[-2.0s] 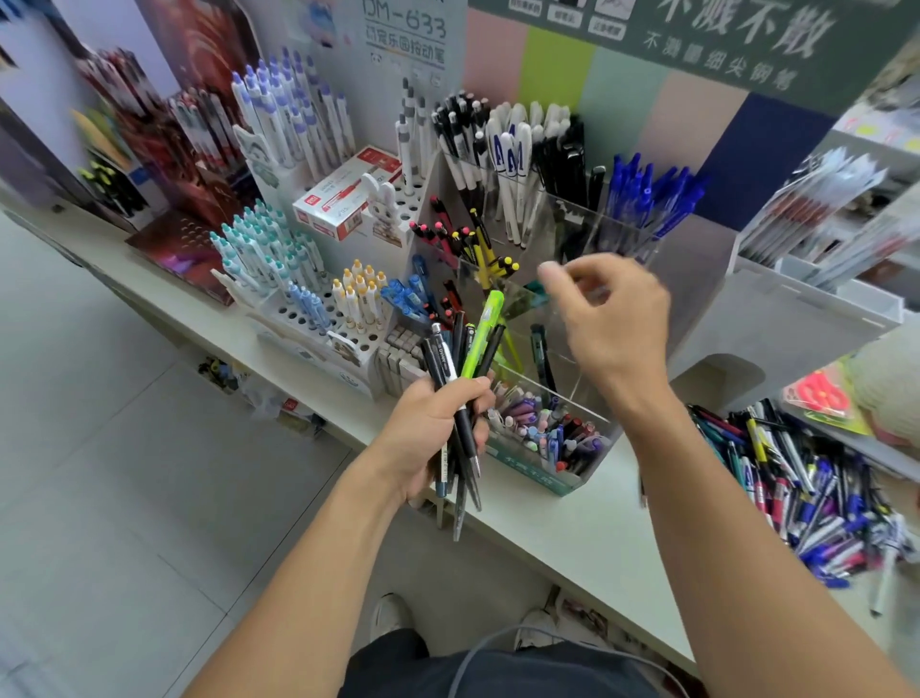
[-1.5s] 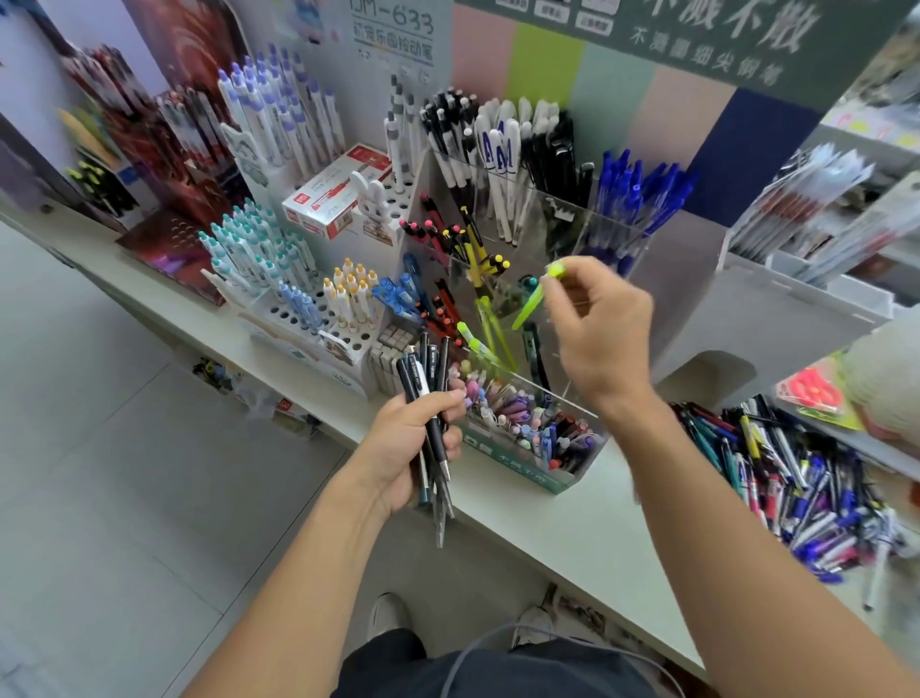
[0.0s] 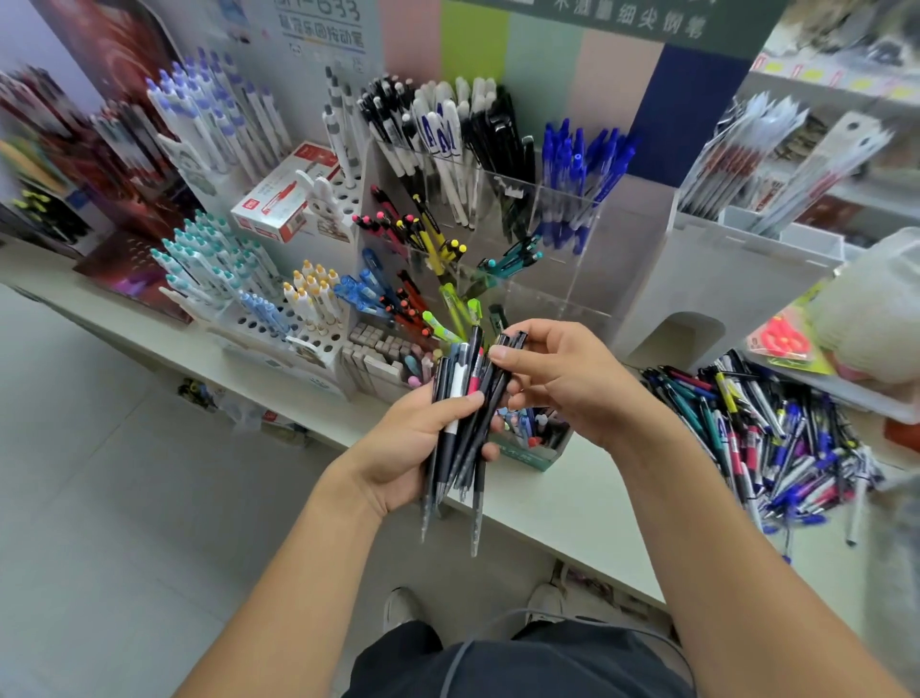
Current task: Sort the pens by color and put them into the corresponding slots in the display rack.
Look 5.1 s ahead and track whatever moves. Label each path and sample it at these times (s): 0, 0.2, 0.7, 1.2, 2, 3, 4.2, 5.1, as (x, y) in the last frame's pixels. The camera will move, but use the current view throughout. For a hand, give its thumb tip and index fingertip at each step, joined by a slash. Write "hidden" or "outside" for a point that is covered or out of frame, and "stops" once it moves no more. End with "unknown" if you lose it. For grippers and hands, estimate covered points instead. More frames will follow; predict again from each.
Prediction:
bunch of mostly black pens: (451, 425) (447, 428) (448, 421) (429, 426) (423, 409) (474, 385) (414, 338) (462, 307)
few black pens: (489, 403) (487, 402) (484, 435) (518, 390) (520, 390) (535, 350) (527, 109) (515, 165)
black pen: hidden hidden hidden hidden hidden hidden (401, 302) (525, 213)
white pen with black grip: (456, 396) (446, 392) (451, 392) hidden hidden (480, 361) (420, 302) (468, 315)
pink and black pen: (473, 386) (464, 382) (466, 388) (441, 388) (437, 366) (504, 347) (431, 294) hidden
left hand: (486, 397)/(508, 384) (480, 400)/(488, 391) (488, 410)/(497, 391) (475, 396)/(462, 396) (476, 373)/(493, 383) (526, 362)/(537, 384) (463, 302)/(445, 307) (511, 329)/(478, 307)
right hand: (490, 357)/(492, 357) (506, 358)/(508, 360) (490, 387)/(493, 393) (533, 338)/(526, 338) (514, 335)/(506, 337) (529, 291)/(507, 311) (516, 80)/(540, 91) (564, 133)/(570, 166)

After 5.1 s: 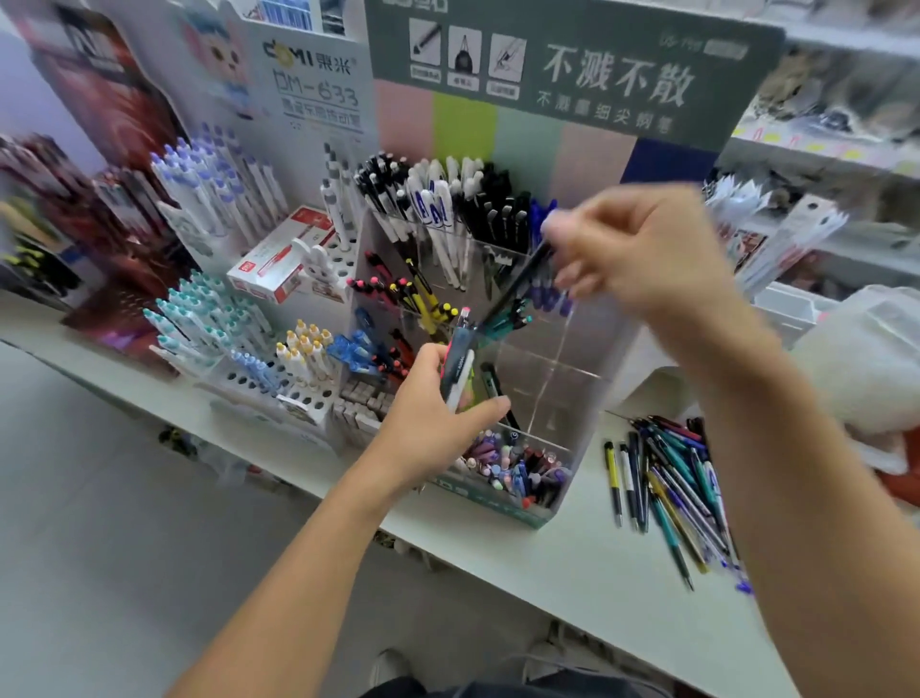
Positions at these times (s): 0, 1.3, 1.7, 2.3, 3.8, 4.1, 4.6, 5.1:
bunch of mostly black pens: (454, 374) (358, 393) (346, 387) (356, 394) hidden hidden hidden hidden
white pen with black grip: (460, 381) (424, 139) (387, 186) (405, 210) hidden hidden hidden hidden
clear pen with black cap: hidden hidden hidden hidden (633, 169) (543, 184) (671, 245) (564, 402)
slate blue pen: (456, 360) (344, 376) (334, 396) (343, 411) (439, 368) (459, 349) (523, 357) (440, 382)
left hand: (503, 396)/(471, 374) (377, 342)/(380, 356) (367, 355)/(395, 333) (376, 359)/(396, 359) (446, 325)/(481, 328) (461, 313)/(484, 303) (525, 336)/(551, 317) (438, 363)/(433, 350)
right hand: (550, 220)/(557, 249) (463, 107)/(461, 100) (388, 128)/(381, 129) (414, 149)/(405, 135) (669, 151)/(658, 145) (533, 158)/(532, 149) (697, 209)/(695, 188) (559, 374)/(551, 365)

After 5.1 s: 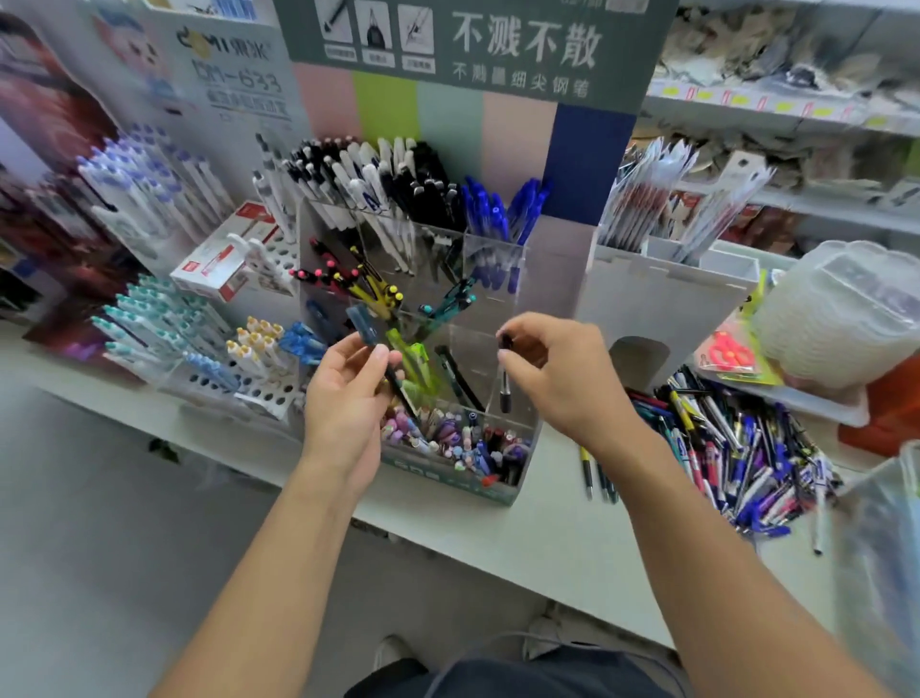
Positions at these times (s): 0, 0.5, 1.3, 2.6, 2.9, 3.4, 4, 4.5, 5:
clear pen with black cap: (505, 377) (491, 405) stops
slate blue pen: (385, 367) (415, 372) (454, 385) hidden hidden hidden hidden hidden hidden
bunch of assorted pens: hidden hidden hidden (640, 476) (643, 481) (615, 479) (616, 492) (539, 421) (447, 466)
clear pens with blue caps: hidden hidden hidden hidden hidden hidden (659, 505) (566, 405) (455, 459)
silver pen: hidden hidden hidden hidden hidden hidden (616, 479) (536, 414) (444, 460)
mustard and olive pens: hidden hidden hidden hidden hidden hidden (628, 464) (536, 388) (463, 438)
left hand: (382, 349)/(376, 335) (417, 366)/(406, 343) (428, 419)/(413, 402) (648, 439)/(607, 440) (665, 468)/(610, 442) (624, 472)/(610, 439) (643, 485)/(641, 479) (577, 398)/(565, 399) (504, 455)/(504, 457)
right hand: (503, 350)/(496, 342) (462, 356)/(467, 341) (442, 356)/(439, 342) (658, 516)/(675, 517) (654, 512)/(667, 517) (677, 516)/(680, 518) (730, 482)/(685, 465) (649, 428)/(618, 364) (495, 385)/(479, 385)

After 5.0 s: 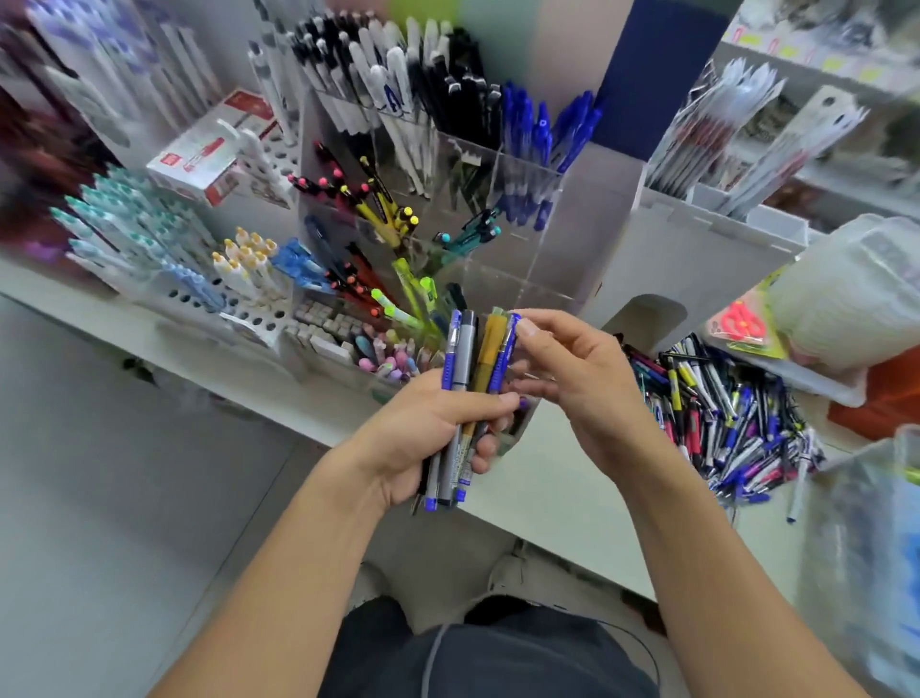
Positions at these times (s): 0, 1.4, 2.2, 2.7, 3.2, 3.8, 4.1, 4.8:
bunch of assorted pens: (460, 410) (437, 432) (445, 431) (449, 434) (443, 419) (430, 426) (408, 428) (406, 416)
clear pens with blue caps: (486, 403) (537, 290) (495, 341) stops
silver pen: (457, 403) (429, 429) (499, 359) (534, 340) hidden hidden hidden hidden
mustard and olive pens: (480, 381) (448, 416) (463, 411) (446, 427) (463, 398) (459, 404) (540, 296) (451, 315)
slate blue pen: hidden hidden hidden (465, 441) (454, 437) (439, 433) (422, 427) (431, 408)
yellow and black pen: hidden hidden hidden hidden hidden (443, 397) (435, 397) (418, 397)
white pen with black grip: hidden hidden hidden hidden hidden (431, 400) (407, 403) (402, 395)
teal and black pen: hidden hidden hidden (428, 448) (441, 416) (414, 433) (395, 431) (386, 432)
left hand: (521, 404)/(525, 405) (477, 419)/(470, 418) (482, 421)/(472, 404) (485, 417)/(501, 412) (484, 410)/(481, 395) (470, 402)/(468, 407) (433, 383)/(439, 392) (435, 383)/(439, 386)
right hand: (519, 328)/(498, 327) (548, 264)/(554, 284) (554, 306)/(550, 320) (527, 333)/(529, 330) (472, 365)/(483, 364) (475, 364)/(473, 367) (580, 264)/(570, 268) (440, 354)/(456, 371)

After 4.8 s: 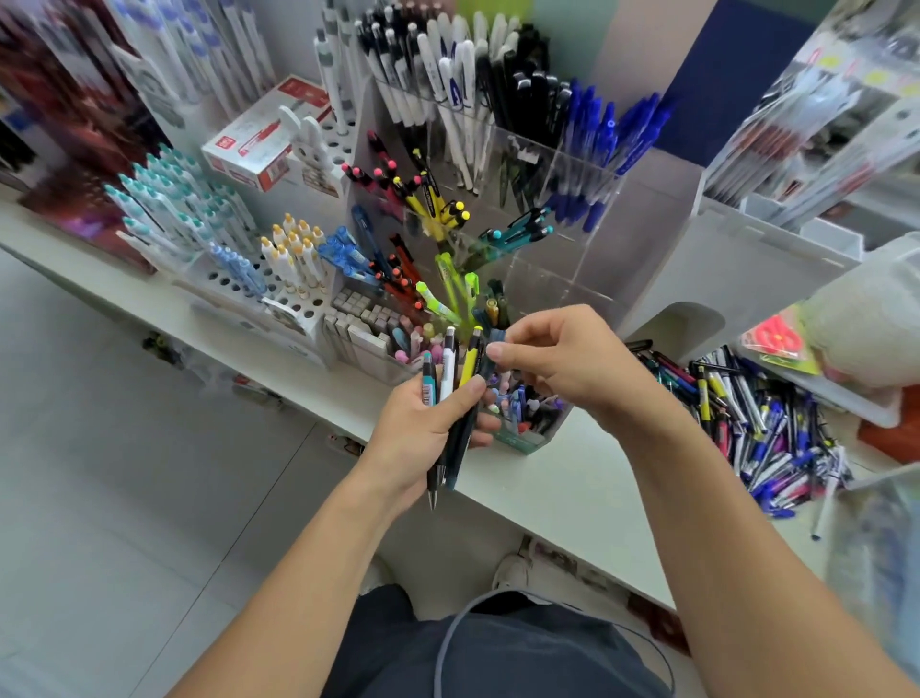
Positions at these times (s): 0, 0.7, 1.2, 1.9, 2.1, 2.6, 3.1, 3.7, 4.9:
bunch of assorted pens: (450, 410) (423, 366) (391, 346) (418, 337) hidden hidden hidden hidden hidden
slate blue pen: (476, 403) (505, 326) hidden hidden hidden hidden hidden hidden hidden
yellow and black pen: (463, 391) (444, 343) (456, 137) hidden hidden hidden hidden hidden hidden
white pen with black grip: (446, 389) (425, 337) (398, 321) (457, 289) (485, 202) outside (413, 83) hidden hidden
teal and black pen: (430, 425) (406, 381) (385, 375) (412, 351) (402, 310) (395, 246) (416, 242) (529, 188) hidden
left hand: (480, 379)/(484, 382) (446, 325)/(453, 330) (407, 296)/(436, 306) (452, 298)/(463, 289) (428, 244)/(447, 249) (376, 204)/(408, 195) (412, 242)/(410, 200) (501, 264)/(479, 227) (630, 382)/(598, 340)
right hand: (487, 350)/(501, 369) (493, 269)/(489, 280) (467, 107)/(465, 110) (470, 229)/(467, 261) (548, 149)/(528, 157) outside (399, 24)/(414, 14) (539, 148)/(539, 150) (659, 449)/(739, 408)

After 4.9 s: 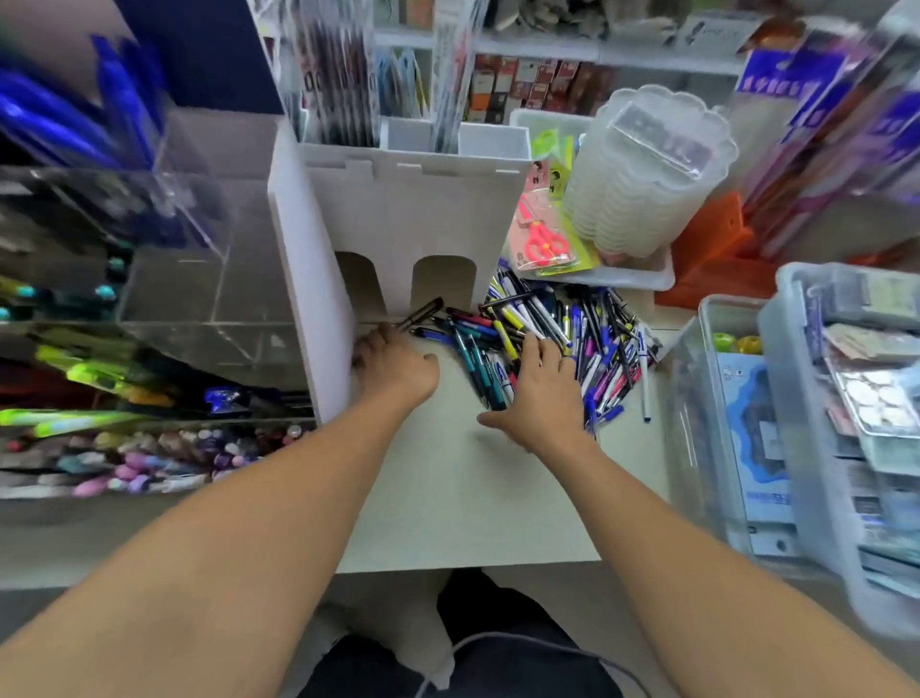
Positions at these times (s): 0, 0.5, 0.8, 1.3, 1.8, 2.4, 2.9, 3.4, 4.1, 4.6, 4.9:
bunch of teal, yellow and pink pens: (482, 363) (470, 367) (488, 384) (469, 398) (445, 400) (430, 400) (425, 399) (432, 401) (439, 408) (436, 408) (400, 414)
white pen with blue clip: hidden hidden hidden hidden (500, 434) (481, 436) (457, 435) (452, 436) (459, 430) (489, 419) (441, 411)
left hand: (427, 357)/(381, 325) (454, 370)/(443, 387) (499, 365)/(431, 362) (451, 366)/(441, 378) (445, 374)/(442, 386) (432, 378)/(422, 385) (436, 381)/(416, 383) (450, 389)/(437, 388) (457, 392)/(445, 396) (449, 391)/(450, 400) (427, 397)/(433, 394)
right hand: (476, 417)/(534, 337) (483, 391)/(503, 372) (513, 439)/(536, 424) (496, 437)/(520, 423) (475, 431)/(510, 429) (457, 437)/(487, 435) (437, 441)/(438, 426) (438, 439)/(442, 431) (449, 431)/(444, 419) (477, 415)/(470, 398) (433, 379)/(420, 390)

